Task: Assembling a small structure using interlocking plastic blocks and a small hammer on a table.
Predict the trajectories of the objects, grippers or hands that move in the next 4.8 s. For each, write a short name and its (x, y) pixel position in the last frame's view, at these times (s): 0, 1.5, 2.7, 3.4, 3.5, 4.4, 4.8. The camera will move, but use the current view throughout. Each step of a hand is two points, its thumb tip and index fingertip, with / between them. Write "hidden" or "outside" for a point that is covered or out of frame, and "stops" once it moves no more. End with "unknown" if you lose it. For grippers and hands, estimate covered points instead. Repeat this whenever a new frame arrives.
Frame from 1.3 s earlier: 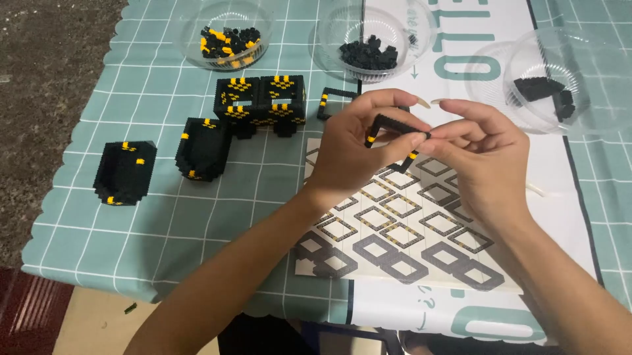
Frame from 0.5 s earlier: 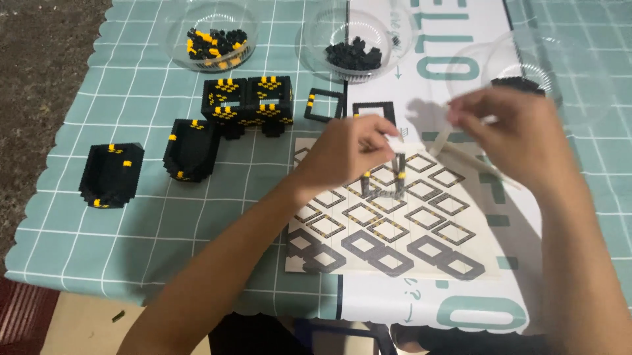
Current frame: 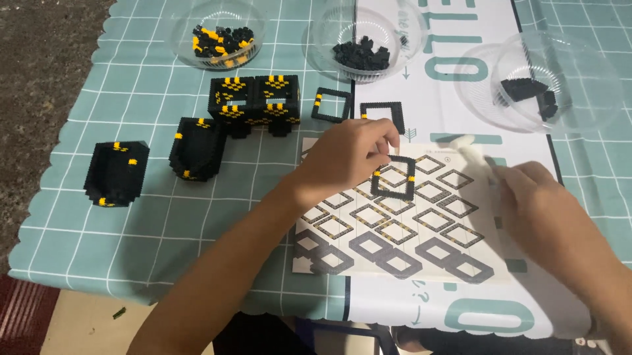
small white plastic hammer: (484, 166) (450, 163) (458, 174) (436, 191) (460, 179) (426, 189) (404, 186)
left hand: (384, 156)/(391, 150) (379, 150)/(385, 150) (366, 153)/(380, 150) (371, 165)/(368, 152) stops
right hand: (508, 193)/(491, 168) (489, 225)/(470, 204) (498, 250)/(475, 194) (479, 249)/(460, 205) (483, 234)/(480, 197) (464, 263)/(450, 202) (450, 232)/(431, 194)

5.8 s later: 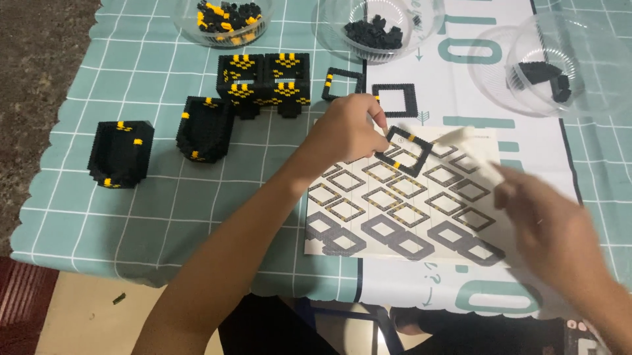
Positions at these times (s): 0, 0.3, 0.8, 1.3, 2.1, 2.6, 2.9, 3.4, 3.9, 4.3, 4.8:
black square block frame with yellow marks on opposite sides: (404, 151) (409, 157) (409, 157) (409, 149) (463, 106) (465, 96) (471, 90) (474, 90) (478, 91) stops
thin black square block frame with double yellow mark: (344, 85) (344, 85) (344, 85) (344, 85) (352, 86) (357, 87) (358, 88) (357, 90) (380, 80) (406, 78) (407, 98)
black square block frame with one thick side: (394, 100) (394, 100) (394, 100) (394, 100) (394, 100) (394, 100) (394, 100) (399, 100) (414, 101) (406, 102) (401, 132)
small white plastic hammer: (472, 156) (493, 149) (518, 109) hidden hidden hidden hidden (625, 153) stops
left hand: (378, 147)/(380, 132) (390, 139)/(387, 128) (422, 95)/(416, 83) (407, 167)/(436, 123) (372, 86)/(407, 70) (363, 96)/(368, 66) (360, 100)/(367, 60) (359, 106)/(366, 65) (406, 93)/(395, 49) (426, 94)/(414, 51) (415, 117)/(417, 70)
right hand: (509, 199)/(495, 171) (531, 175)/(524, 141) (456, 116)/(451, 95) (466, 143)/(457, 109) (478, 128)/(472, 87) (489, 127)/(461, 100) (457, 129)/(435, 103) (438, 122)/(426, 110) (439, 114)/(445, 104) (444, 121)/(439, 115) (451, 121)/(449, 91)

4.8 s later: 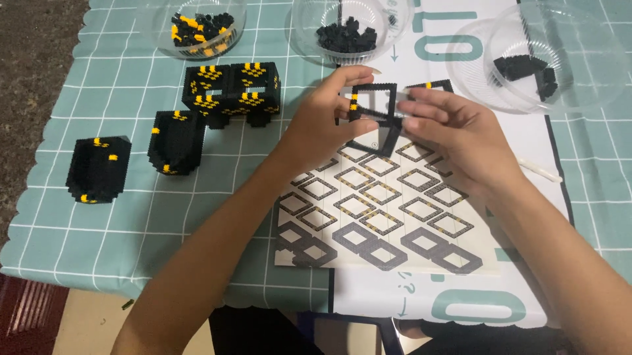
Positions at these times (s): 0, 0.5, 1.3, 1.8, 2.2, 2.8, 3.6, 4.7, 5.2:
thin black square block frame with double yellow mark: (373, 103) (369, 91) (386, 101) (387, 112) (389, 117) (402, 117) (399, 124) (406, 113) (400, 118)
black square block frame with one thick side: (375, 136) (374, 125) (393, 115) (393, 116) (393, 119) (404, 118) (401, 124) (407, 115) (403, 120)
left hand: (373, 124)/(371, 76) (371, 111)/(363, 61) (380, 124)/(380, 75) (384, 135)/(385, 85) (383, 143)/(386, 92) (398, 143)/(398, 86) (382, 107)/(386, 93) (385, 114)/(382, 87) (390, 150)/(398, 87)
right hand: (410, 127)/(410, 95) (400, 129)/(392, 115) (418, 108)/(405, 113) (421, 107)/(406, 113) (419, 110)/(405, 111) (416, 114)/(411, 109) (415, 121)/(426, 123) (420, 111)/(423, 113) (424, 105)/(411, 113)

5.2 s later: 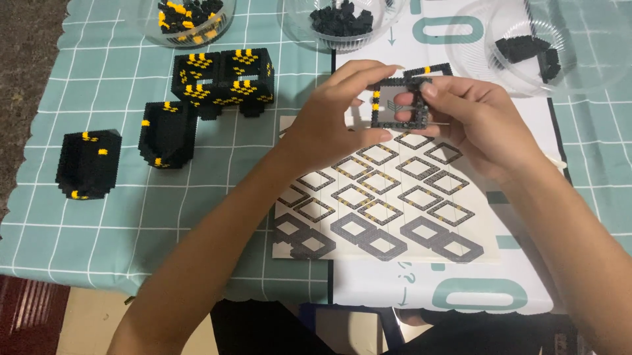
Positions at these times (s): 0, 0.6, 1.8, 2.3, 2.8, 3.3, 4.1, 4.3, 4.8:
thin black square block frame with double yellow mark: (399, 103) (372, 108) (367, 106) (368, 107) (366, 106) (367, 105) (366, 106) (369, 105) (367, 127)
black square block frame with one thick side: (402, 104) (375, 109) (369, 107) (371, 108) (368, 107) (369, 107) (368, 107) (371, 106) (369, 128)
small white plastic hammer: (557, 163) (557, 163) (445, 146) (430, 146) (413, 149) (420, 145) (409, 142) (428, 125) (420, 148)
left hand: (389, 136)/(396, 70) (367, 130)/(368, 84) (352, 134)/(359, 86) (353, 139)/(363, 84) (330, 112)/(361, 79) (352, 136)/(366, 80) (357, 128)/(368, 80) (359, 125)/(369, 76) (358, 144)/(373, 106)
right hand: (423, 88)/(410, 97) (488, 83)/(488, 66) (508, 168)/(494, 198) (468, 186)/(455, 209) (445, 184)/(426, 187) (450, 180)/(434, 182) (442, 179)/(434, 184) (459, 172)/(446, 177) (450, 196)/(445, 205)

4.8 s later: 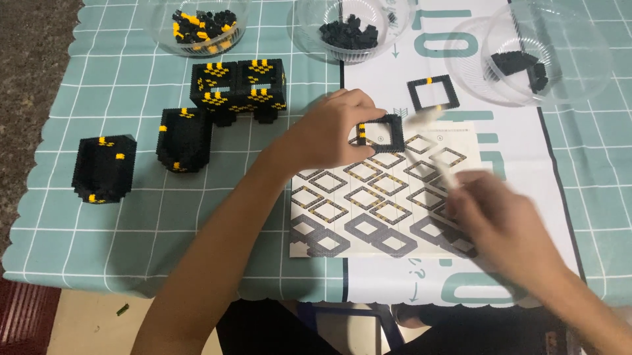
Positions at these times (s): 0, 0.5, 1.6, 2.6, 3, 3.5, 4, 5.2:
small white plastic hammer: (437, 153) (449, 141) (414, 164) (470, 121) (419, 161) (423, 158) (424, 150) (407, 151)
left hand: (370, 150)/(383, 115) (370, 151)/(381, 118) (371, 156)/(382, 115) (364, 163)/(380, 109) (370, 144)/(378, 109) (369, 133)/(375, 117) (369, 134)/(375, 117) (356, 118)/(366, 105)
right hand: (457, 197)/(451, 206) (468, 198)/(462, 194) (445, 207)/(445, 194) (492, 172)/(476, 164) (456, 198)/(454, 185) (467, 210)/(453, 205) (458, 201)/(448, 199) (443, 187)/(439, 170)

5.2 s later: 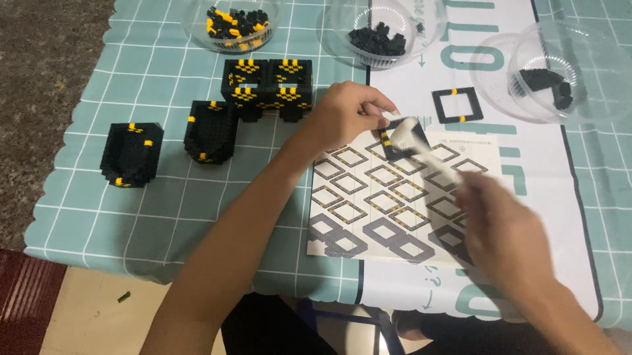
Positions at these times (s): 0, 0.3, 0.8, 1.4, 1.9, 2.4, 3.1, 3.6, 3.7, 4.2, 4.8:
thin black square block frame with double yellow mark: (403, 138) (401, 138) (403, 139) (392, 141) (398, 136) (401, 136) (402, 136) (404, 137) (404, 137) (386, 127) (382, 123)
black square block frame with one thick side: (405, 139) (403, 139) (406, 139) (393, 141) (398, 137) (401, 137) (402, 137) (404, 138) (404, 138) (385, 127) (381, 123)
small white plastic hammer: (432, 158) (431, 157) (421, 155) (450, 170) (452, 163) (433, 169) (432, 170) (440, 161) (436, 164) (450, 157) (433, 157)
left hand: (384, 122)/(394, 110) (374, 120)/(392, 112) (385, 126)/(392, 113) (366, 151)/(403, 123) (376, 134)/(399, 127) (379, 141)/(400, 129) (385, 140)/(394, 137) (387, 140)/(392, 135) (386, 141)/(392, 134) (381, 130)/(395, 105) (374, 116)/(381, 108)
right hand: (467, 196)/(463, 180) (467, 195)/(462, 177) (461, 195)/(455, 179) (479, 215)/(473, 208) (475, 208)/(465, 211) (462, 213)/(463, 195) (459, 214)/(459, 198) (465, 211)/(466, 190) (467, 210)/(468, 192) (469, 199)/(469, 193) (449, 190)/(439, 189)

